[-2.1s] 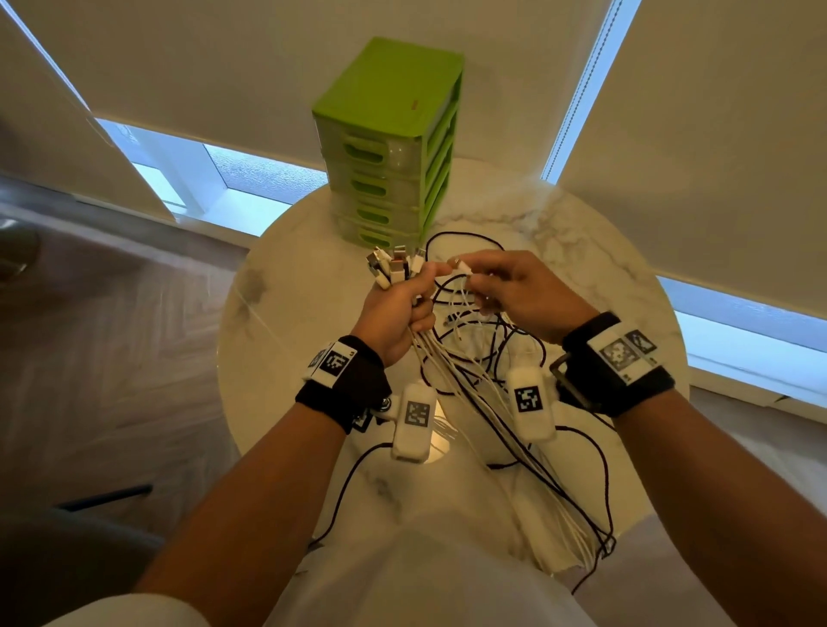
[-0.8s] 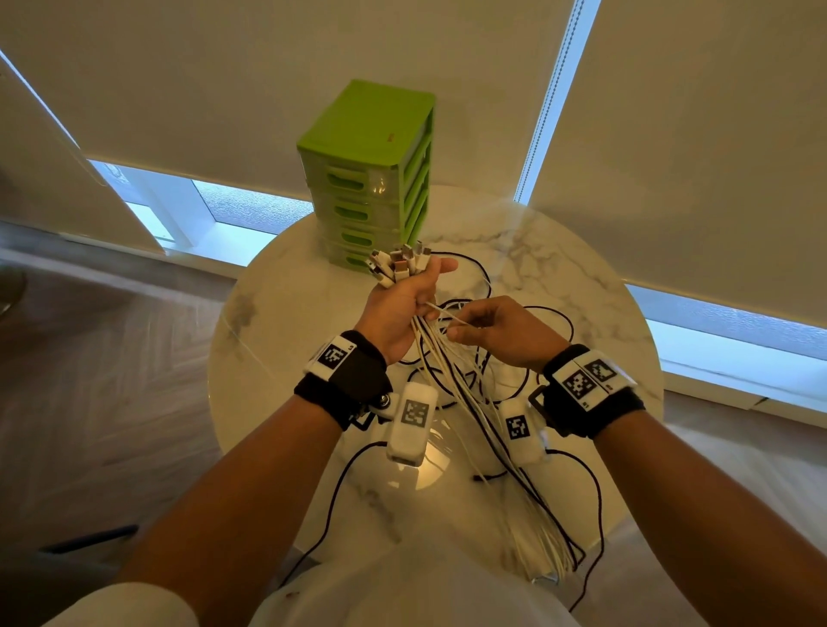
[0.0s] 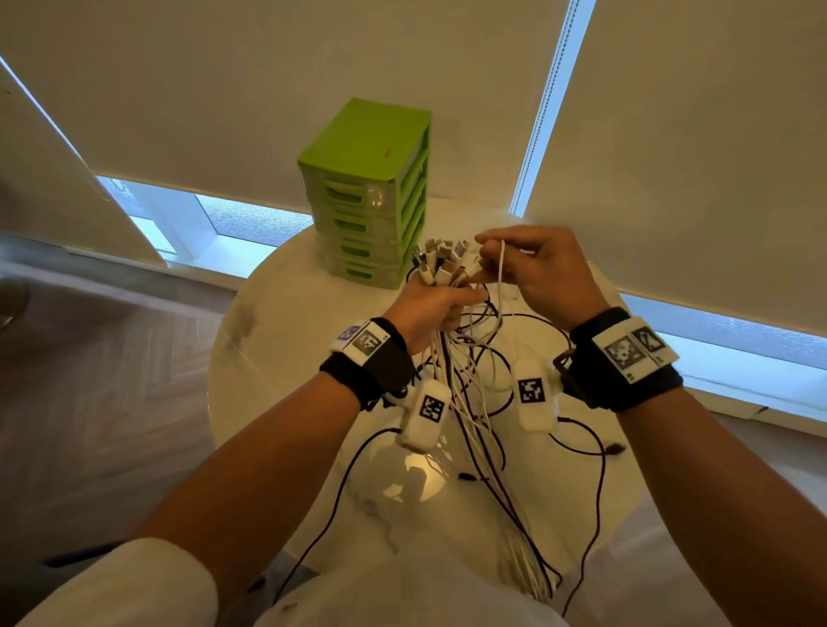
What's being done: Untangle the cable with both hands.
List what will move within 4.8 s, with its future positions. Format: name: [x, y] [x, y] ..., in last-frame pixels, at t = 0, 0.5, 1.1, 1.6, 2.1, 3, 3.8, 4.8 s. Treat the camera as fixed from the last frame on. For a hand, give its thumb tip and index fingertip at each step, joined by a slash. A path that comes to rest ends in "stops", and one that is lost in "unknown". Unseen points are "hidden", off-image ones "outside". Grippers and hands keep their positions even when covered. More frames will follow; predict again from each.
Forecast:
bundle of white and black USB cables: [443, 336] [444, 336] [425, 284] [441, 337] [456, 339] [459, 345] [595, 352] [694, 342]
white cable: [501, 252] [518, 215] [466, 231] [563, 126] [620, 107] [474, 240] hidden hidden
left hand: [483, 294]/[485, 286] [483, 267]/[479, 273] [442, 196]/[455, 210] [492, 293]/[499, 278] [502, 278]/[502, 292] [500, 287]/[505, 292] [632, 278]/[644, 302] [781, 251]/[810, 291]
right hand: [492, 239]/[479, 227] [504, 227]/[504, 201] [490, 297]/[492, 269] [522, 132]/[504, 147] [582, 101]/[556, 108] [460, 234]/[444, 225] [767, 317]/[802, 313] [662, 430]/[669, 441]

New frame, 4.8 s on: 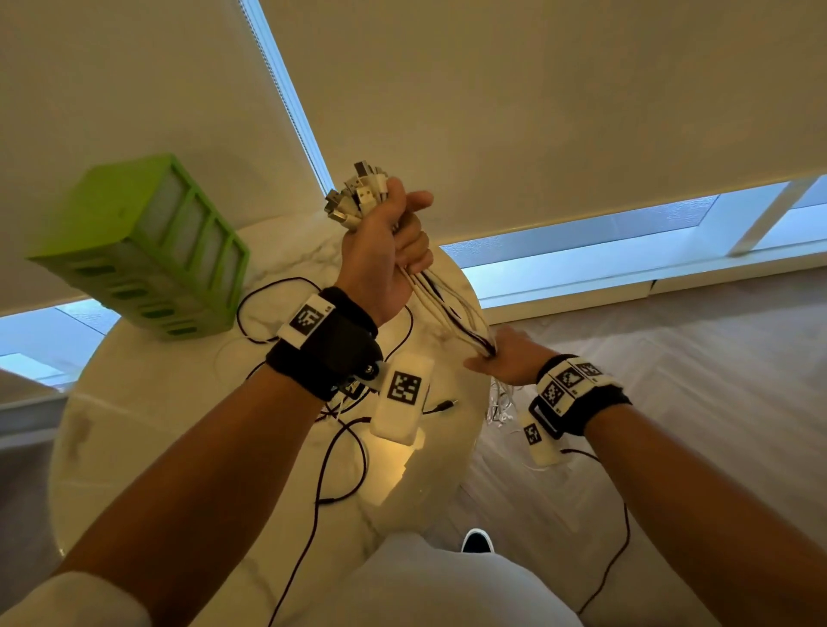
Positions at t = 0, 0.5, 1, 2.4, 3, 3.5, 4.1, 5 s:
bundle of white and black USB cables: [420, 281] [415, 278] [414, 296] [173, 409] [146, 367] [145, 363] [156, 393] [139, 384]
white cable: hidden hidden hidden [297, 387] [309, 351] [234, 333] [173, 337] [140, 332]
tangled black cables: [342, 401] [342, 401] [342, 401] [342, 401] [342, 401] [226, 353] outside outside
left hand: [397, 182]/[427, 209] [403, 196]/[432, 208] [395, 220]/[420, 239] [148, 337]/[168, 343] [110, 290]/[132, 297] [108, 280]/[124, 295] [187, 344]/[183, 323] [139, 301]/[149, 306]
right hand: [462, 362]/[480, 368] [526, 315]/[519, 318] [501, 362]/[491, 343] [285, 352]/[282, 357] [321, 370]/[321, 369] [256, 327]/[240, 332] [176, 333]/[160, 332] [143, 324]/[156, 300]

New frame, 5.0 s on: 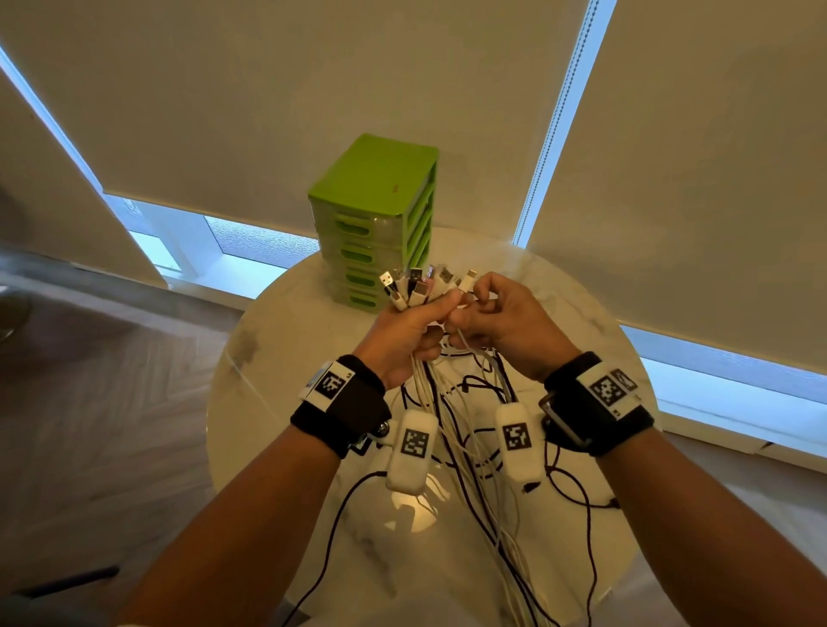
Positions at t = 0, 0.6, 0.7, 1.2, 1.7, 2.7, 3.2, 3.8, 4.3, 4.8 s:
bundle of white and black USB cables: [423, 368] [395, 317] [402, 319] [394, 327] [414, 355] [425, 362] [404, 344] [454, 363] [433, 351] [434, 333]
white cable: [465, 330] [502, 358] [510, 366] [493, 368] [448, 275] [432, 255] [490, 367] [520, 299] [520, 338] [477, 306]
left hand: [457, 296]/[463, 304] [384, 231]/[399, 247] [392, 234]/[407, 248] [406, 258]/[407, 257] [436, 276]/[436, 301] [447, 291]/[461, 303] [419, 266]/[435, 260] [500, 312]/[498, 304] [438, 271]/[450, 278] [450, 253]/[464, 257]
right hand: [452, 318]/[480, 304] [517, 401]/[518, 376] [512, 394]/[513, 375] [502, 382]/[505, 382] [450, 271]/[440, 256] [435, 253]/[429, 229] [499, 371]/[500, 377] [497, 293]/[494, 274] [524, 344]/[524, 337] [474, 346]/[473, 332]

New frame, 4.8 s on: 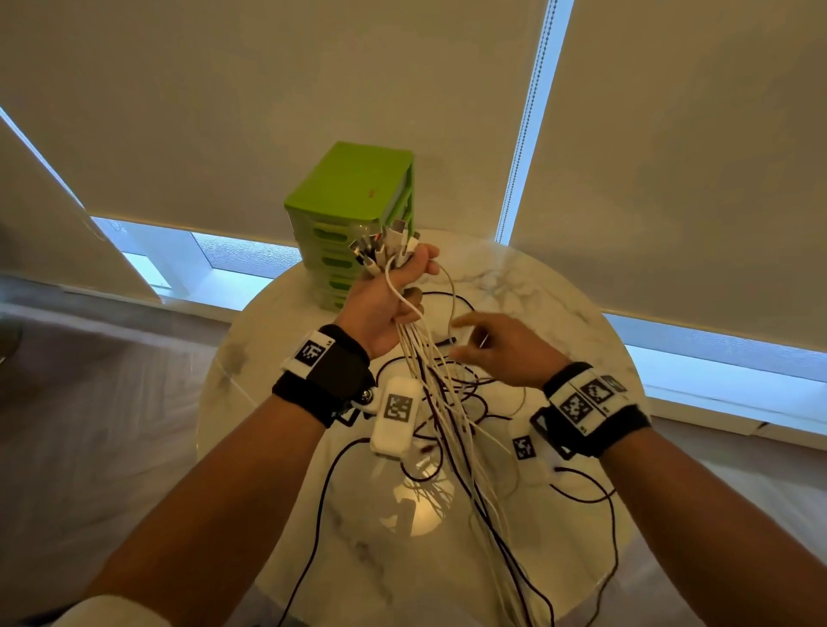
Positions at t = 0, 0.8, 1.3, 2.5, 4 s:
bundle of white and black USB cables: [411, 334] [417, 356] [376, 352] [420, 380] [432, 374]
white cable: [451, 304] [435, 322] [499, 345] [491, 165] [437, 314]
tangled black cables: [459, 385] [459, 385] [459, 385] [459, 385] [467, 344]
left hand: [421, 253]/[435, 257] [422, 278]/[433, 288] [352, 273]/[365, 280] [463, 329]/[459, 328] [442, 313]/[450, 306]
right hand: [454, 344]/[453, 330] [475, 332]/[471, 345] [545, 365]/[543, 369] [470, 241]/[461, 247] [461, 314]/[469, 345]

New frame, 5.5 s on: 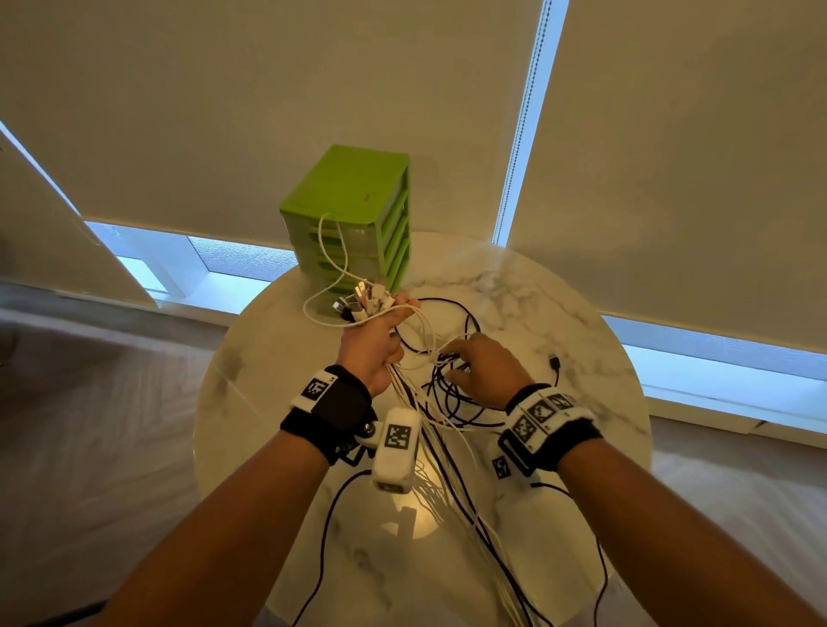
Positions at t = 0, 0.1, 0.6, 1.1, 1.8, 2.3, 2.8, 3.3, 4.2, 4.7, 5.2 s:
bundle of white and black USB cables: [397, 375] [393, 377] [413, 389] [380, 371] [383, 369] [411, 367] [363, 382] [345, 376] [365, 347] [384, 361] [433, 397]
white cable: [424, 323] [423, 329] [371, 209] [516, 288] [442, 305] [440, 308] [411, 341] [548, 307] [420, 380] [438, 318] [543, 157]
tangled black cables: [455, 381] [455, 381] [455, 381] [455, 381] [451, 359] [447, 357] [513, 337] [536, 339] [484, 398] stops
left hand: [406, 312]/[409, 303] [401, 316]/[403, 305] [451, 319]/[444, 304] [383, 318]/[378, 307] [388, 312]/[394, 299] [418, 303]/[432, 287] [383, 326]/[388, 314] [366, 336]/[378, 331] [385, 260]/[409, 273] [408, 305]/[421, 307] [475, 363]/[497, 341]
right hand: [445, 370]/[440, 357] [444, 368]/[440, 365] [450, 323]/[444, 332] [583, 280]/[573, 284] [469, 336]/[465, 307] [441, 360]/[448, 325] [567, 291]/[564, 287] [588, 288]/[582, 283] [458, 421]/[453, 393] [452, 309]/[439, 300] [510, 156]/[492, 155]

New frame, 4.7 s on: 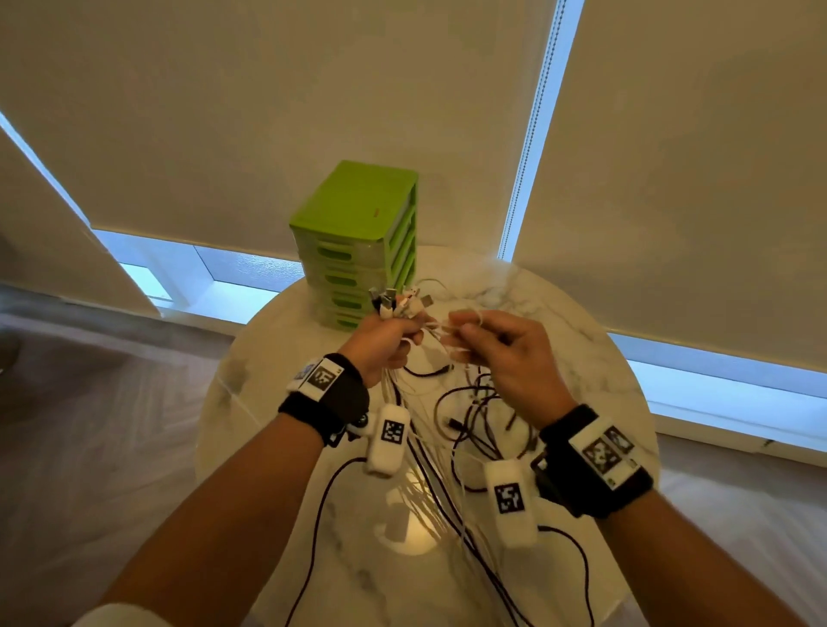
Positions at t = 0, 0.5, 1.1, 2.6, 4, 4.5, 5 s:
bundle of white and black USB cables: [392, 378] [440, 415] [462, 427] [442, 397] [426, 379] [414, 389] [440, 390]
white cable: [447, 336] [554, 180] [607, 173] [521, 259] [590, 317] [497, 322] [483, 290]
left hand: [417, 322]/[429, 324] [483, 381]/[506, 360] [502, 385]/[517, 390] [476, 345]/[479, 334] [438, 315]/[446, 320] [442, 325]/[449, 330] [502, 327]/[490, 331]
right hand: [461, 328]/[449, 319] [523, 180]/[506, 180] [586, 176]/[582, 161] [545, 274]/[537, 275] [518, 291]/[531, 306] [513, 311]/[509, 323] [492, 297]/[488, 309]

